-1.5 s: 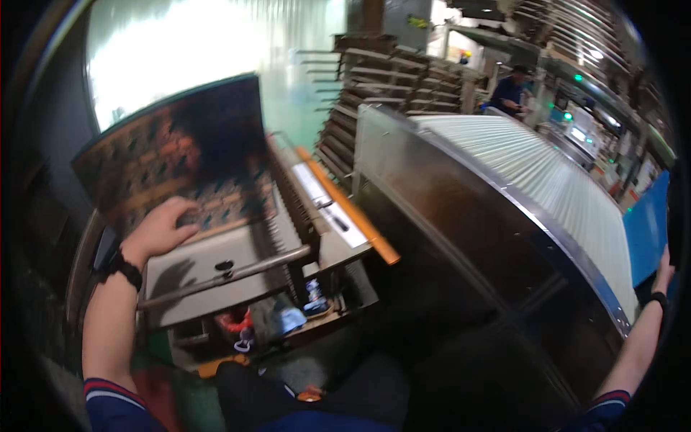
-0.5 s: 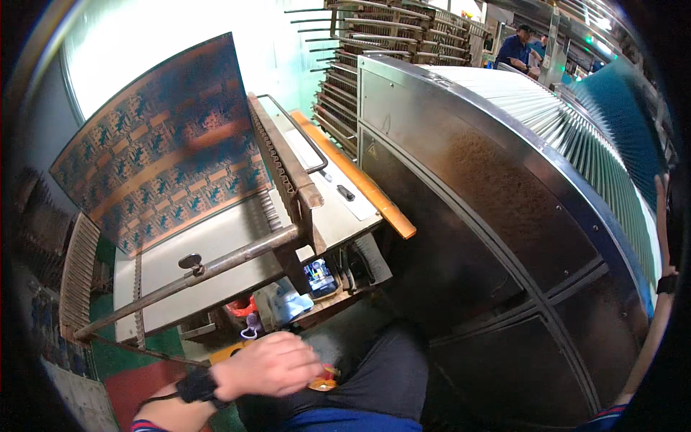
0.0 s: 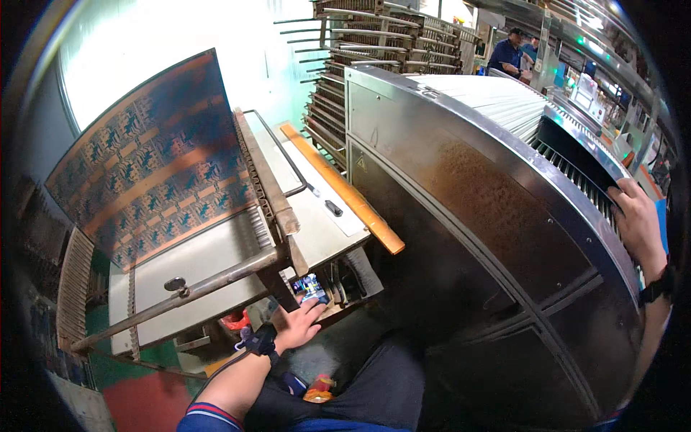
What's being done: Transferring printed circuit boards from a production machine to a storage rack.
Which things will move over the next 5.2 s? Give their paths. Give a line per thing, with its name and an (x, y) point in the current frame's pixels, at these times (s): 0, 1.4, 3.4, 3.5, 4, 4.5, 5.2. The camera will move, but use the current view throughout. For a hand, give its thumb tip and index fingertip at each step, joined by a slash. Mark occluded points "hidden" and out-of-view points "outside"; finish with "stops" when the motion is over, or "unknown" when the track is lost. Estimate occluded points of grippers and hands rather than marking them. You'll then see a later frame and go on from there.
blue and copper circuit board: (581, 151) (607, 182) (133, 92) (99, 116) (74, 64) (85, 107) (81, 127)
left hand: (318, 327)/(322, 308) (205, 331)/(183, 291) unknown
right hand: (622, 210)/(619, 193) (623, 299)/(632, 300) unknown

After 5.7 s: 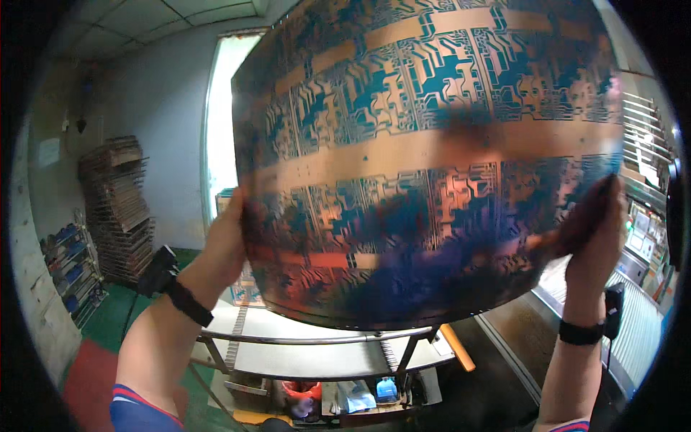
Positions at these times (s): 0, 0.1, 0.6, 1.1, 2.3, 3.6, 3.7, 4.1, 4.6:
blue and copper circuit board: (416, 162) (436, 165) (438, 155) (339, 158) (307, 188) (303, 195) (302, 194) (300, 252) (305, 258)
left hand: (240, 189)/(263, 200) (258, 202)/(283, 214) (248, 188)/(277, 199) (219, 167)/(226, 167) (216, 194)/(213, 194) (235, 193)/(219, 184) (234, 193)/(219, 183) (229, 182)/(215, 168) (220, 193)/(202, 184)
right hand: (615, 192)/(601, 174) (633, 208)/(631, 179) (644, 207)/(646, 172) (480, 183)/(470, 186) (398, 202)/(397, 206) (396, 213)/(415, 199) (396, 212)/(415, 198) (401, 196)/(422, 180) (389, 202)/(408, 188)

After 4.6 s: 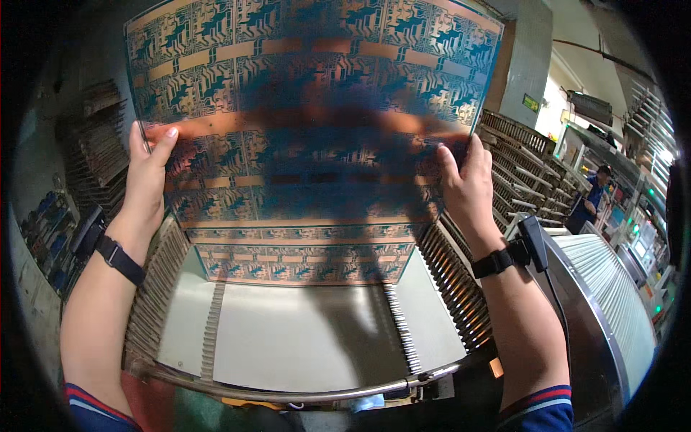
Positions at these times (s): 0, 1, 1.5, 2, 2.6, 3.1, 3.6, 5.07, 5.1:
blue and copper circuit board: (308, 233) (293, 76) (292, 72) (294, 76) (288, 76) (304, 77) (301, 81) (321, 79) (318, 81)
blue and copper circuit board: (311, 121) (304, 201) (305, 199) (306, 200) (306, 197) (316, 208) stops
left hand: (171, 127)/(152, 118) (182, 139)/(159, 127) (181, 139)/(156, 120) (182, 139)/(160, 120) (180, 134)/(162, 115) (161, 126)/(166, 121) (158, 137)/(165, 138) (162, 64)/(153, 86) (161, 65)/(151, 88)
right hand: (445, 150)/(470, 134) (421, 53)/(438, 4) (381, 66)/(381, 30) (394, 39)/(402, 31) (416, 44)/(423, 40) (481, 73)/(477, 80) (479, 73)/(460, 78) (473, 99)/(467, 116) (471, 101)/(466, 119)

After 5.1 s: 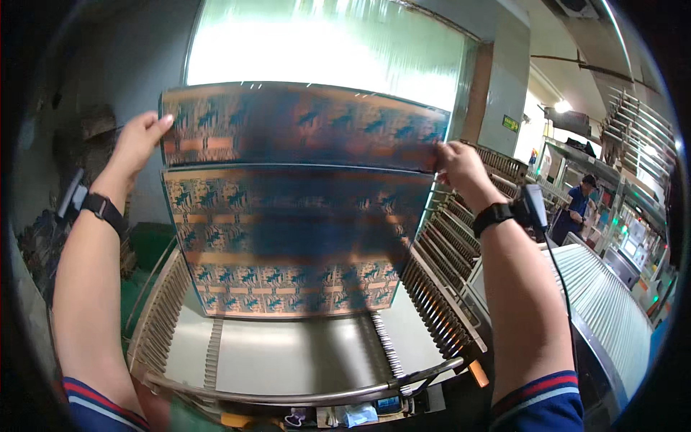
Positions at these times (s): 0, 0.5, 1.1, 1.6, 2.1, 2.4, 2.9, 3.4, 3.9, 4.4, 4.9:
blue and copper circuit board: (304, 135) (303, 134) (338, 125) (303, 109) (322, 126) (330, 135) (331, 133) (336, 133) (340, 137) (356, 143) (337, 142)
left hand: (168, 112)/(159, 133) (165, 147)/(158, 159) (271, 82)/(269, 53) (253, 88)/(247, 75) (221, 103)/(211, 92) (180, 98)/(178, 106) (184, 83)/(193, 93) (194, 75)/(198, 86) (189, 76)/(190, 91) (226, 54)/(213, 26) (275, 91)/(257, 88)
right hand: (439, 143)/(436, 158) (449, 222)/(452, 215) (438, 335)/(441, 309) (457, 335)/(449, 310) (467, 137)/(480, 123) (447, 93)/(432, 104) (453, 97)/(443, 103) (462, 98)/(453, 107) (459, 107)/(446, 119) (442, 114)/(446, 120) (411, 132)/(427, 121)

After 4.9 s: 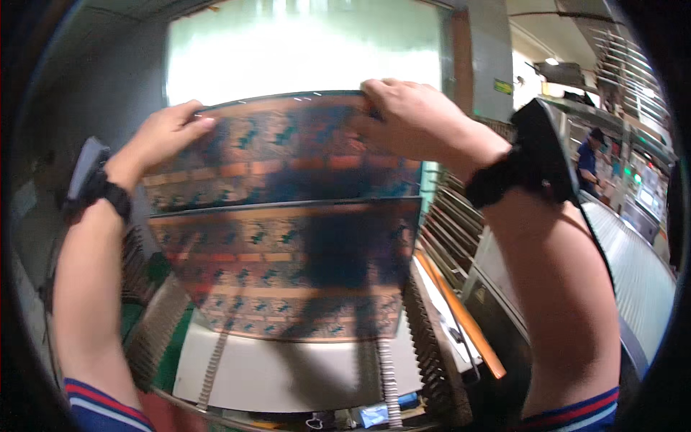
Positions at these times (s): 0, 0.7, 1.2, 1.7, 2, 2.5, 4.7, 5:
blue and copper circuit board: (283, 153) (306, 151) (291, 158) (287, 154) (277, 155) (292, 152) (199, 179) (172, 177)
left hand: (211, 120)/(200, 119) (259, 95)/(249, 60) (333, 151)/(337, 94) (332, 149)/(339, 92) (303, 138)/(310, 89) (233, 143)/(224, 124) (104, 168)/(115, 175) (97, 168)/(107, 178)
right hand: (358, 123)/(379, 104) outside outside outside outside/(353, 424) outside/(358, 425) (369, 75)/(356, 93) (353, 56)/(344, 71)

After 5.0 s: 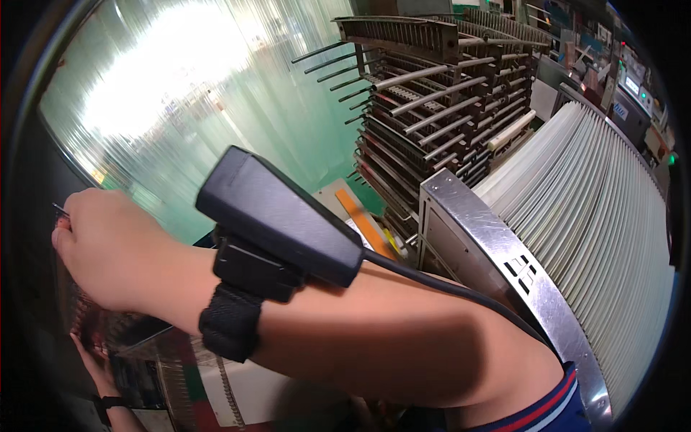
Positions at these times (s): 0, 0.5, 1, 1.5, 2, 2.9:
blue and copper circuit board: (103, 313) (160, 302) (188, 294) (188, 294) hidden hidden
left hand: (69, 334)/(77, 324) (83, 339)/(90, 325) (115, 359)/(108, 345) outside outside/(313, 428) (301, 415)/(298, 405)
right hand: (68, 228)/(82, 236) (153, 252)/(164, 256) (237, 272)/(227, 246) (317, 328)/(331, 288) (320, 303)/(334, 272) unknown

